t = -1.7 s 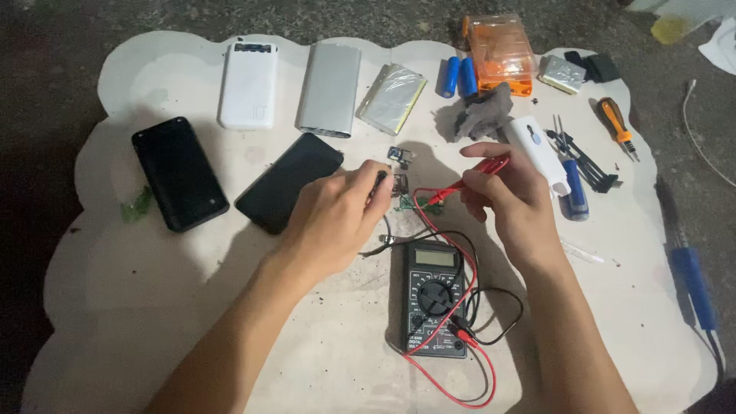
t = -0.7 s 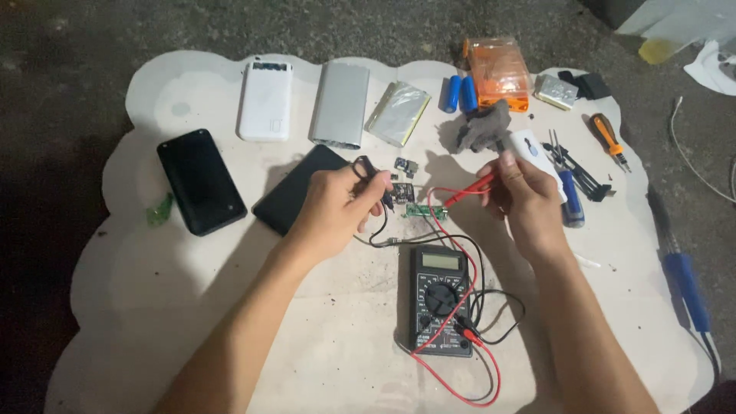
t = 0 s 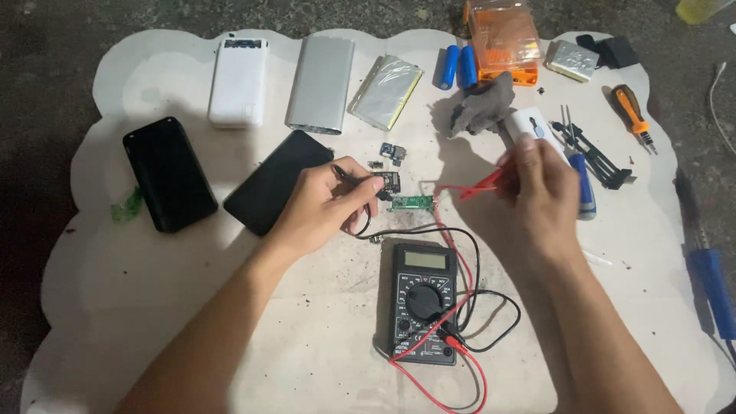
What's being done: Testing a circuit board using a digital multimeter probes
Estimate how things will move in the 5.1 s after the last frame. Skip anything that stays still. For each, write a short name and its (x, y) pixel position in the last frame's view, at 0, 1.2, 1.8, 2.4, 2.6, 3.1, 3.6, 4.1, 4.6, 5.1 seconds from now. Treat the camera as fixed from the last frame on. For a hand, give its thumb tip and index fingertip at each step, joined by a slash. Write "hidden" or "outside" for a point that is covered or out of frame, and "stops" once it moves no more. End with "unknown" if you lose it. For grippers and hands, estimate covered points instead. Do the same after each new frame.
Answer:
black multimeter probe: (366, 187) (365, 188) (365, 180) (338, 159) (344, 163) (349, 177) (347, 180) (340, 174) (363, 188) (367, 180)
red multimeter probe: (492, 179) (556, 148) (495, 191) (491, 157) (458, 153) (454, 165) (449, 164) (461, 165) (455, 165) (452, 160)
narrow green circuit board: (413, 202) (413, 202) (426, 191) (394, 164) (395, 163) (402, 162) (415, 167) (430, 178) (426, 162) (425, 166)
black circuit board with USB ports: (383, 182) (383, 182) (383, 182) (383, 182) (383, 182) (383, 182) (375, 161) (376, 162) (384, 164) (383, 162)
left hand: (379, 184)/(376, 197) (379, 183)/(371, 198) (375, 178)/(375, 184) (351, 154)/(354, 160) (355, 160)/(357, 161) (363, 176)/(359, 184) (364, 173)/(362, 181) (358, 163)/(352, 178) (379, 182)/(374, 198) (384, 175)/(380, 189)
right hand: (525, 136)/(499, 165) (577, 150)/(560, 161) (480, 190)/(501, 191) (491, 148)/(494, 148) (453, 148)/(457, 146) (447, 169)/(449, 163) (440, 164)/(439, 160) (447, 164)/(447, 163) (446, 160)/(449, 160) (443, 155)/(441, 154)

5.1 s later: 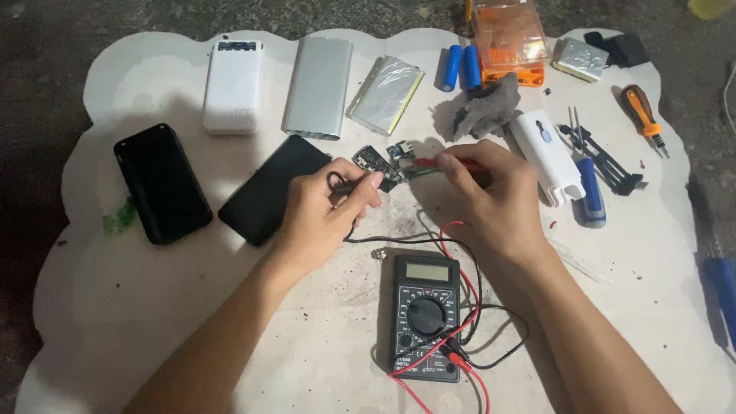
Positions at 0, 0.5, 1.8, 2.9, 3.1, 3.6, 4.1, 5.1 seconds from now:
black multimeter probe: (361, 185) (365, 186) (325, 168) (366, 185) (367, 189) (360, 187) (365, 187) (355, 180)
red multimeter probe: (449, 163) (424, 167) (440, 176) (466, 165) (455, 172) (485, 168) (483, 175) (479, 184)
narrow green circuit board: (421, 170) hidden (421, 166) (422, 180) (421, 182) (419, 185) (418, 180) (415, 190)
left hand: (378, 180)/(375, 194) (378, 177)/(375, 193) (345, 153)/(340, 171) (386, 179)/(379, 192) (387, 181)/(378, 194) (371, 173)/(364, 195) (378, 178)/(371, 199) (365, 166)/(364, 189)
right hand: (440, 159)/(438, 158) (415, 162)/(413, 159) (431, 172)/(428, 168) (459, 160)/(457, 157) (449, 166)/(446, 165) (480, 162)/(479, 162) (482, 168)/(480, 170) (477, 175)/(469, 180)

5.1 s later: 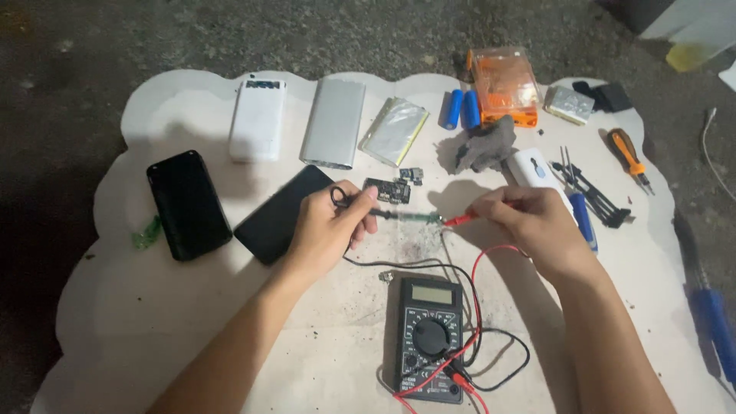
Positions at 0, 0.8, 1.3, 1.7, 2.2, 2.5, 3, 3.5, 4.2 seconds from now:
black multimeter probe: (366, 207) (374, 212) (380, 213) (379, 215) stops
red multimeter probe: (481, 214) (476, 211) (464, 212) stops
left hand: (376, 194)/(374, 215) (383, 200)/(381, 214) (396, 206)/(381, 231) (396, 207)/(382, 231) (393, 208)/(381, 232) (390, 209)/(383, 227) stops
right hand: (479, 206)/(472, 210) (470, 204)/(466, 209) (464, 208)/(454, 214) (458, 211)/(453, 218) (467, 212)/(455, 217) (462, 213)/(452, 207) stops

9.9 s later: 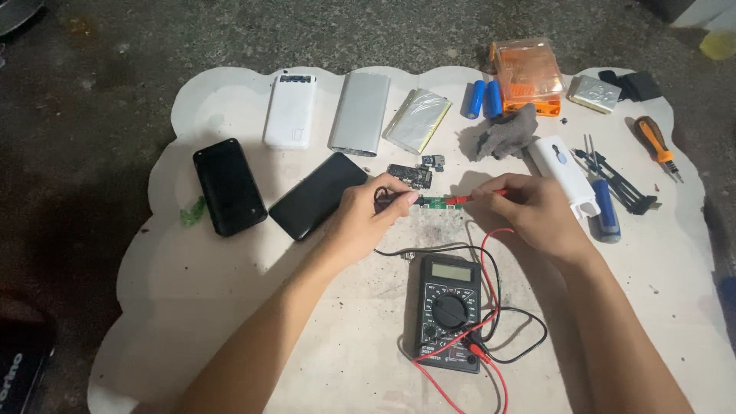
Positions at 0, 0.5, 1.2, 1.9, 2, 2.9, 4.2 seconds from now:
red multimeter probe: (478, 197) (478, 197) (477, 196) (483, 194) (485, 192) (489, 197) (504, 189)
left hand: (412, 197)/(410, 196) (411, 199)/(410, 195) (408, 193)/(407, 196) (408, 187)/(403, 204) (405, 184)/(401, 203) (406, 199)/(402, 192) (403, 196)/(394, 206)
right hand: (484, 196)/(474, 191) (484, 196)/(476, 191) (480, 194)/(474, 190) (481, 193)/(475, 188) (481, 190)/(475, 187) (489, 198)/(484, 194) (503, 191)/(501, 187)

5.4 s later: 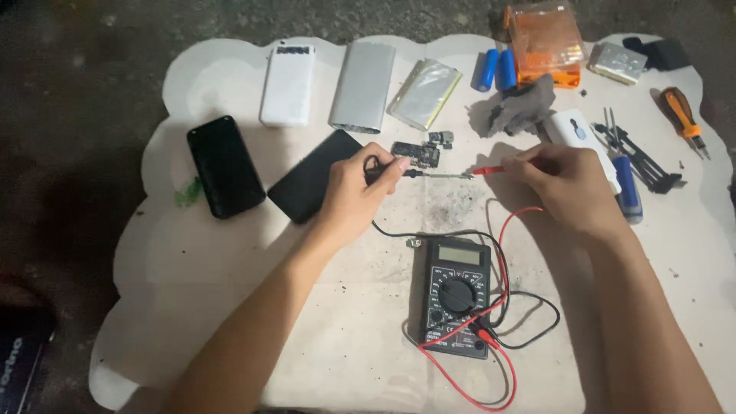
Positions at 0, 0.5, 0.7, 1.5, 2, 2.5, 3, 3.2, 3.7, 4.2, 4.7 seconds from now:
black multimeter probe: (393, 171) (394, 171) (395, 172) (396, 175) (399, 178) (402, 180) (401, 179) (398, 179) (403, 182) stops
red multimeter probe: (506, 168) (504, 170) (505, 169) (506, 171) (509, 171) (514, 174) (514, 173) (513, 175) (513, 184) (504, 190) (511, 190)
left hand: (405, 163)/(389, 180) (406, 162)/(392, 179) (409, 164)/(395, 180) (412, 167)/(395, 183) (413, 170)/(396, 180) (415, 173)/(399, 181) (415, 174)/(398, 181) (414, 176)/(400, 181) (415, 177)/(400, 182) (418, 181)/(400, 185) (415, 184)/(403, 187)
right hand: (511, 162)/(511, 174) (511, 166)/(507, 175) (509, 165)/(504, 172) (512, 169)/(505, 173) (514, 167)/(511, 176) (517, 169)/(513, 176) (516, 169)/(512, 179) (514, 173)/(516, 178) (517, 185)/(512, 188) (503, 198)/(506, 202) (511, 202)/(505, 200)

